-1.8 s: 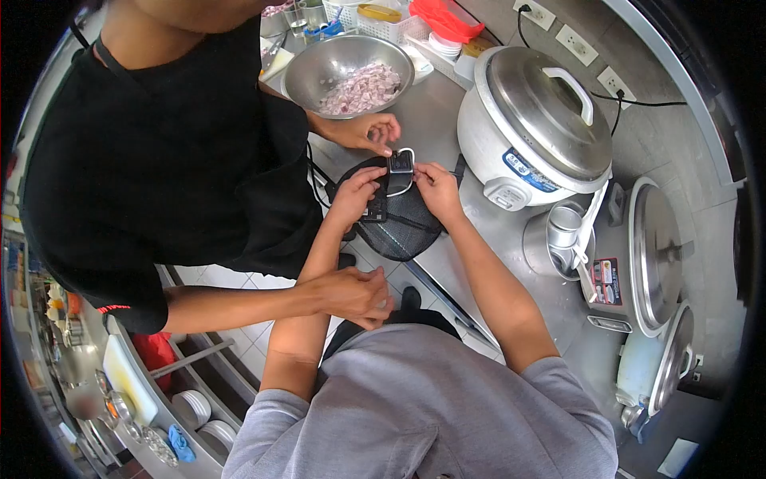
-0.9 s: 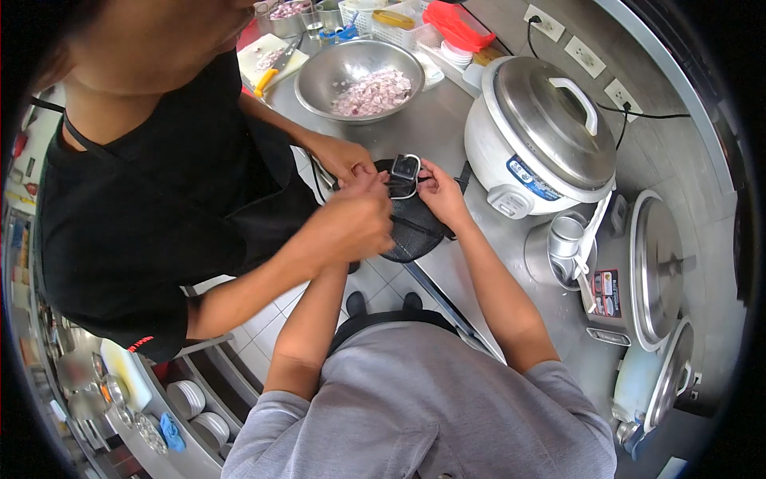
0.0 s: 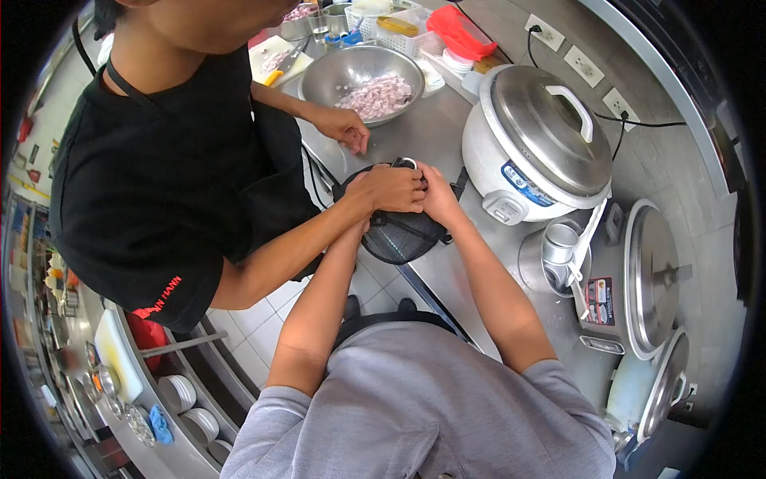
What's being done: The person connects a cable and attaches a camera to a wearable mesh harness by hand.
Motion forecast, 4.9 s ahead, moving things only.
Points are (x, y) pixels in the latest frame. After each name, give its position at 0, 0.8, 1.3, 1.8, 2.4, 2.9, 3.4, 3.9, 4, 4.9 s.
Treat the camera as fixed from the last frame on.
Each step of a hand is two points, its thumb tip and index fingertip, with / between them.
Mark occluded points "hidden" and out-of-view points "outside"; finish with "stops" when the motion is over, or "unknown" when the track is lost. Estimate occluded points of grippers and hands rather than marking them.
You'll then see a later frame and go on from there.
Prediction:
short white cable: (409, 162) (408, 163) (408, 162) (411, 181) (416, 183) stops
black mesh harness: (401, 228) (401, 231) (403, 226) (398, 212) (398, 213) (398, 212) (394, 213) (396, 214) (397, 213) (404, 236)
left hand: (376, 183)/(377, 181) (381, 171)/(384, 167) (389, 165)/(400, 172) (403, 188)/(389, 152) (408, 191)/(404, 155) (388, 173)/(398, 157) (379, 169)/(385, 163) (381, 172)/(381, 168) (377, 174)/(376, 173) (405, 168)/(412, 154)
right hand: (410, 196)/(413, 162) (411, 203)/(417, 162) (426, 169)/(420, 158) (424, 161)/(419, 155) (416, 157)/(416, 156) (417, 157)/(418, 155) (417, 158)/(418, 154) (412, 163)/(415, 158) (414, 161)/(416, 157) (420, 169)/(424, 164)

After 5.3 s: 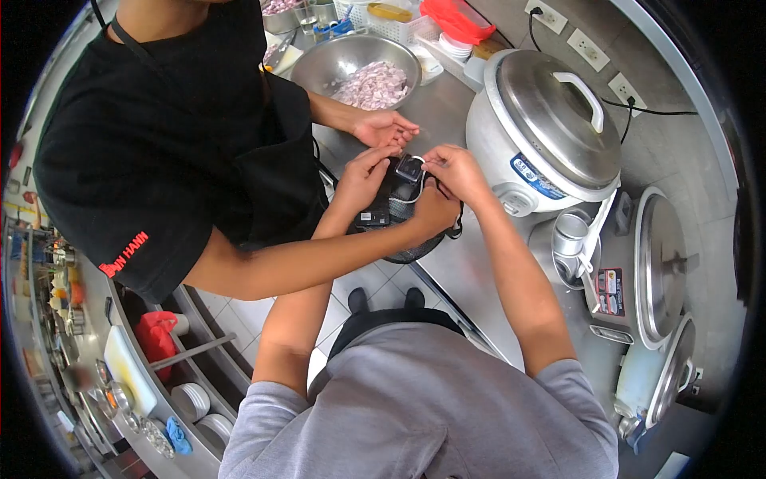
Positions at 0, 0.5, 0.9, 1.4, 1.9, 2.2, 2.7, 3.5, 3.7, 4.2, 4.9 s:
short white cable: (421, 183) (420, 162) (416, 160) hidden hidden hidden (411, 201) (411, 195) (417, 188) stops
black mesh harness: (399, 210) (406, 231) (406, 227) (410, 224) (414, 227) (419, 227) (406, 217) stops
left hand: (388, 162)/(397, 148) (369, 161)/(376, 149) (390, 181)/(390, 159) (398, 181)/(391, 157) (400, 204)/(395, 186) (403, 223)/(400, 205) (352, 169)/(354, 158) (392, 172)/(401, 147) (402, 165)/(408, 150) (418, 156)/(418, 154) (411, 169)/(415, 151)
right hand: (425, 169)/(428, 162) (425, 166)/(427, 161) (424, 160)/(422, 152) (415, 159)/(412, 154) (412, 164)/(415, 155) (415, 167)/(412, 147) (399, 187)/(413, 138) (412, 180)/(421, 146) (421, 163)/(421, 155) (422, 161)/(425, 157) (424, 161)/(429, 156)

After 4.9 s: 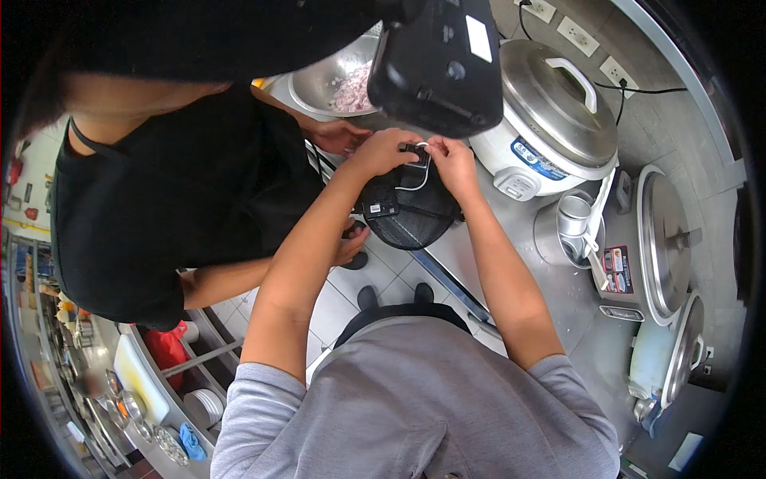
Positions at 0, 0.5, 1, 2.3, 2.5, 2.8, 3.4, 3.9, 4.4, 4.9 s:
left hand: (416, 158)/(419, 141) (410, 174)/(413, 145) (414, 173)/(417, 145) stops
right hand: (428, 150)/(433, 145) (422, 168)/(428, 149) (430, 168)/(431, 163) (427, 168)/(432, 151) (429, 159)/(433, 145) (430, 150)/(432, 145) (425, 143)/(425, 140) (425, 143)/(427, 141) stops

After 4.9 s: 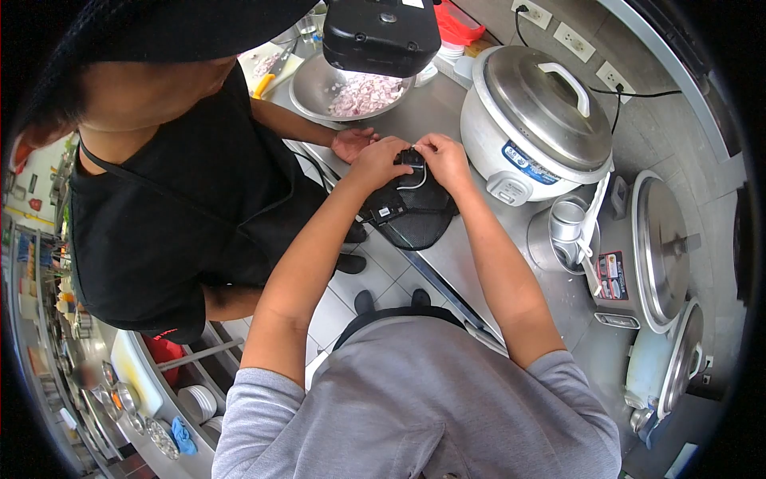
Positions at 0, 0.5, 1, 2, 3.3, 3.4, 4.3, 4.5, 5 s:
left hand: (409, 172)/(408, 147) (409, 171)/(408, 145) (409, 172)/(408, 148) (411, 172)/(409, 143) (410, 170)/(407, 145) (410, 171)/(407, 146) (410, 173)/(407, 148) (410, 175)/(410, 147) (419, 152)/(410, 148)

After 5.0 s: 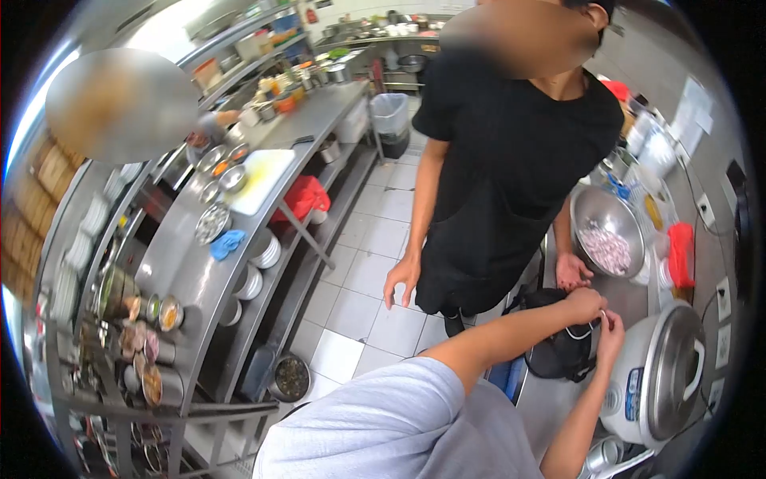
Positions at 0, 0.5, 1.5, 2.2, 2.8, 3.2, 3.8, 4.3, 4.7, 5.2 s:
left hand: (600, 319)/(598, 311) (599, 318)/(598, 311) (598, 316)/(596, 309) (600, 317)/(597, 310) (599, 317)/(597, 310) (606, 316)/(598, 312) (608, 317)/(597, 311) (597, 318)/(593, 311) (587, 325)/(600, 311) (586, 324)/(598, 310)
right hand: (606, 316)/(606, 314) (604, 318)/(603, 318) (593, 330)/(592, 331) (593, 331)/(594, 331) (592, 331)/(592, 332) (592, 332)/(593, 332) (595, 331)/(595, 329) (605, 318)/(608, 315) (599, 314)/(603, 310) (597, 317)/(601, 313)

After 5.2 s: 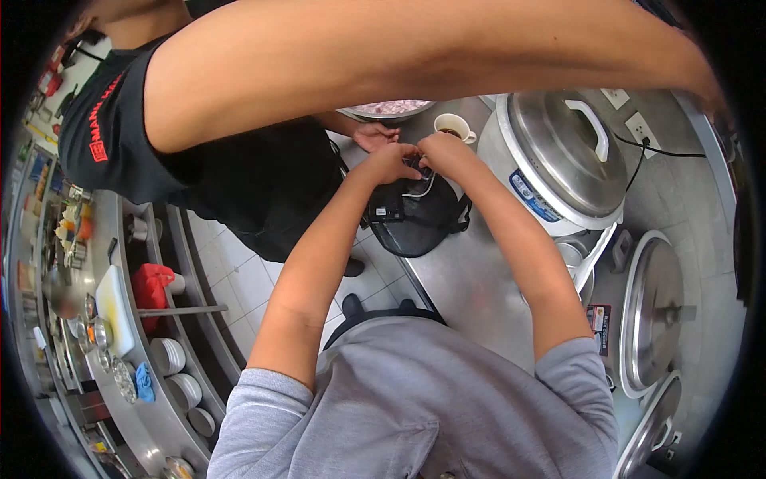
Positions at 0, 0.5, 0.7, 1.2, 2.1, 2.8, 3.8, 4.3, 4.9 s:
left hand: (418, 179)/(421, 156) (416, 179)/(426, 157) (417, 180)/(423, 162) (417, 180)/(418, 155) (418, 157)/(411, 152) (424, 158)/(419, 150) (425, 154)/(417, 153) (420, 154)/(420, 156) (425, 159)/(420, 160)
right hand: (424, 164)/(425, 157) (421, 156)/(419, 153) (428, 159)/(427, 157) (428, 150)/(417, 135) (431, 147)/(428, 140) (430, 152)/(430, 152) (431, 149)/(431, 149) (430, 150)/(429, 148) (427, 151)/(424, 146)

